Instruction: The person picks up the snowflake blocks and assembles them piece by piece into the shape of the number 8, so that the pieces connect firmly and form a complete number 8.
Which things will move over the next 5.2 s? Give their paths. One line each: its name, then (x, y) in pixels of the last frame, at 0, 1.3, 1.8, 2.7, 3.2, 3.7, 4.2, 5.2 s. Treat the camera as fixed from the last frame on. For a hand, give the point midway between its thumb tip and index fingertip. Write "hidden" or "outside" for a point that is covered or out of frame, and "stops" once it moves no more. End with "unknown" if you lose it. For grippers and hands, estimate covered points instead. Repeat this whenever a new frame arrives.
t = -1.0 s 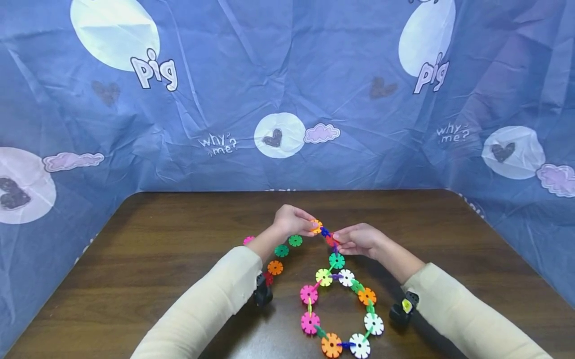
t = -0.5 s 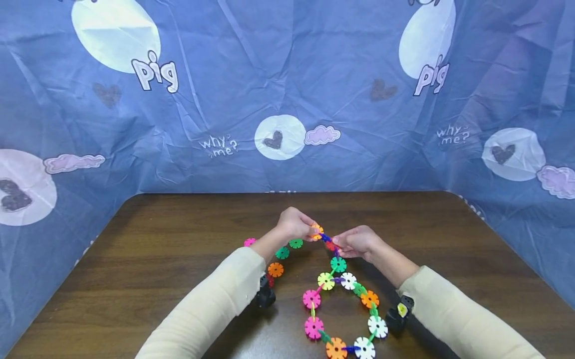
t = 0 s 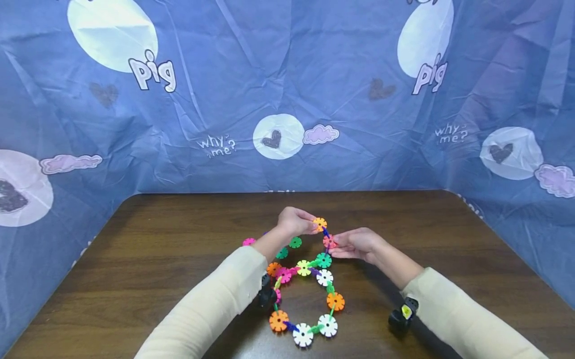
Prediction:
multicolored snowflake block assembly: (314, 271) (327, 276) (329, 277) stops
orange snowflake block: (320, 224) (327, 232) (328, 233) stops
purple snowflake block: hidden (308, 224) (302, 223) (318, 231) (321, 230) stops
light green snowflake block: (295, 241) (295, 241) (295, 241) (295, 241) (295, 241) (295, 241) (296, 239) (312, 231)
left hand: (313, 221) (306, 222) (300, 222) (311, 227) (314, 227) (315, 227) (294, 238) (306, 227)

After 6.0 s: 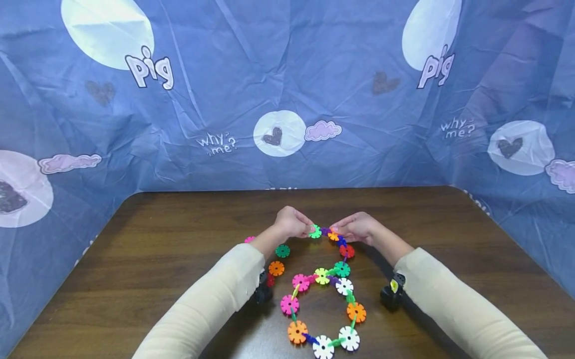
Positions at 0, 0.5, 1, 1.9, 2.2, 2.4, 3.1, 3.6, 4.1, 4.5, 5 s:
orange snowflake block: (277, 268) (277, 268) (277, 268) (277, 268) (277, 268) (278, 269) (298, 237) (310, 231) (315, 229) stops
left hand: (310, 226) (310, 229) (308, 222) (288, 240) (276, 261) (275, 263) (295, 234) (305, 230) (310, 229) (313, 231) (306, 260)

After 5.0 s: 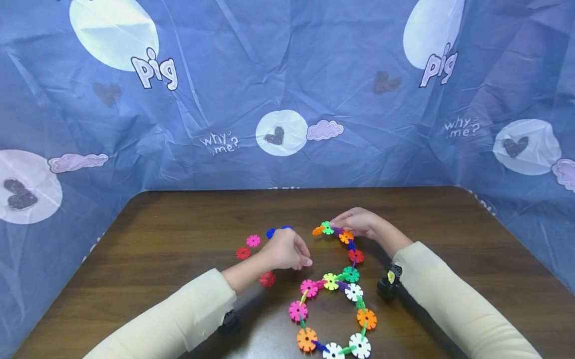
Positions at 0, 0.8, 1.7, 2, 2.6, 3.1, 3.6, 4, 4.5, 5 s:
multicolored snowflake block assembly: (342, 285) (327, 289) (326, 292) (326, 292) (325, 292) (326, 292) (314, 301) (314, 296) stops
orange snowflake block: (346, 236) (352, 247) (352, 249) (351, 249) (350, 249) (349, 248) (343, 256) stops
purple snowflake block: (337, 231) (343, 241) (343, 241) (342, 241) (341, 241) (340, 240) (337, 247) stops
light green snowflake block: (327, 228) (333, 237) (333, 237) (331, 237) stops
red snowflake block: (267, 279) (267, 279) (272, 266) (289, 250) (307, 242) (311, 240) (309, 236) stops
left hand: (307, 258) (292, 263) (271, 261) (287, 246) (305, 237) (308, 234) (305, 231) (303, 227) (286, 236) (282, 245)
right hand: (326, 223) (330, 231) (328, 232) (326, 231) (325, 231) (325, 230) (323, 229) (309, 225) stops

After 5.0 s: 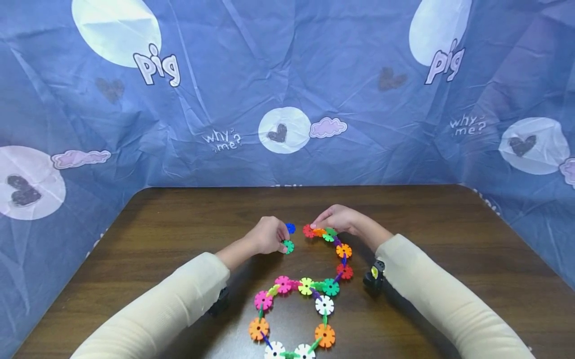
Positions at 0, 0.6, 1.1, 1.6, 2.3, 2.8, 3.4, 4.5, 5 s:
multicolored snowflake block assembly: (315, 293) (316, 294) (313, 294) (307, 296) (305, 294) (305, 293) (305, 292) (292, 291) (292, 291)
orange snowflake block: (344, 251) (343, 252) (342, 251) (339, 253) (344, 254) (345, 257) (345, 256) (336, 258) (341, 266)
purple snowflake block: (338, 241) (336, 243) (335, 242) (334, 242) (339, 244) (342, 246) (341, 246) (333, 247) (339, 255)
light green snowflake block: (330, 234) (328, 236) (327, 234) (326, 234) (334, 235) (336, 237) (336, 237) (328, 237) (336, 246)
red snowflake block: (309, 231) (308, 233) (307, 231) (307, 228) (316, 227) (319, 229) (319, 227) (312, 227) (321, 231)
teal green snowflake block: (287, 246) (294, 236) (300, 233) (301, 228) (305, 227) (309, 228) (309, 227) (303, 226) (311, 229)
left hand: (284, 243) (290, 233) (296, 232) (297, 227) (291, 221) (287, 228) (291, 223) (290, 220) (295, 224)

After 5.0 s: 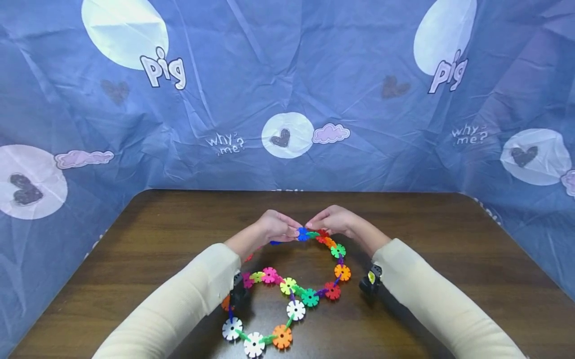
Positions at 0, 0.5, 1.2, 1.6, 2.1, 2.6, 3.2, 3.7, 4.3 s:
multicolored snowflake block assembly: (292, 296) (292, 297) (292, 296) (292, 296) (292, 298) (291, 297) (282, 292) (273, 286) (273, 286)
orange snowflake block: (342, 272) (344, 273) (343, 274) (343, 274) (343, 275) (343, 273) (337, 275) (331, 278) (331, 278)
blue snowflake block: (275, 242) (275, 242) (277, 238) (278, 237) (285, 238) (296, 235) (299, 229) (297, 232) (294, 233)
left hand: (297, 229) (280, 229) (275, 235) (277, 236) (282, 236) (290, 232) (293, 230) (293, 232) (247, 248)

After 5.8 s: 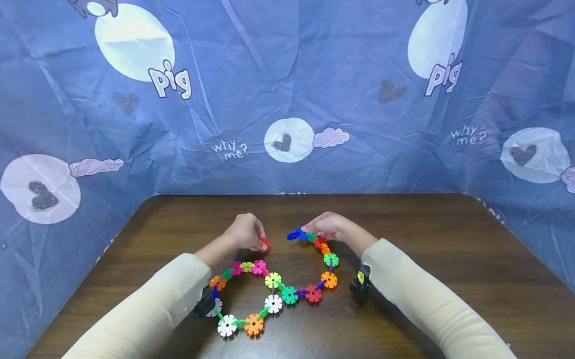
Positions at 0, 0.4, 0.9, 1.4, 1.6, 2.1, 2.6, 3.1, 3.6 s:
purple snowflake block: (331, 269) (331, 270) (332, 269) (332, 270) (332, 270) (333, 273) (335, 276) (337, 280) (336, 281)
light green snowflake block: (331, 259) (332, 260) (332, 259) (333, 260) (333, 260) (335, 263) (337, 266) (339, 271) (340, 271)
orange snowflake block: (325, 249) (327, 249) (326, 248) (328, 249) (328, 249) (330, 252) (332, 255) (336, 259) (336, 260)
red snowflake block: (321, 242) (322, 242) (321, 241) (322, 242) (322, 242) (325, 244) (328, 247) (332, 252) (331, 252)
teal green snowflake block: (312, 237) (313, 237) (312, 236) (313, 236) (313, 237) (318, 237) (320, 240) (324, 244) (324, 244)
blue snowflake block: (303, 234) (304, 233) (303, 233) (304, 233) (304, 235) (309, 233) (311, 236) (315, 239) (315, 239)
blue snowflake block: (293, 236) (294, 234) (294, 234) (296, 234) (296, 236) (300, 234) (303, 235) (306, 238) (306, 238)
red snowflake block: (264, 244) (282, 239) (284, 237) (286, 237) (287, 240) (290, 235) (293, 236) (296, 238) (296, 239)
left hand: (263, 242) (280, 237) (283, 235) (283, 234) (285, 235) (281, 231) (284, 231) (257, 239) (263, 240)

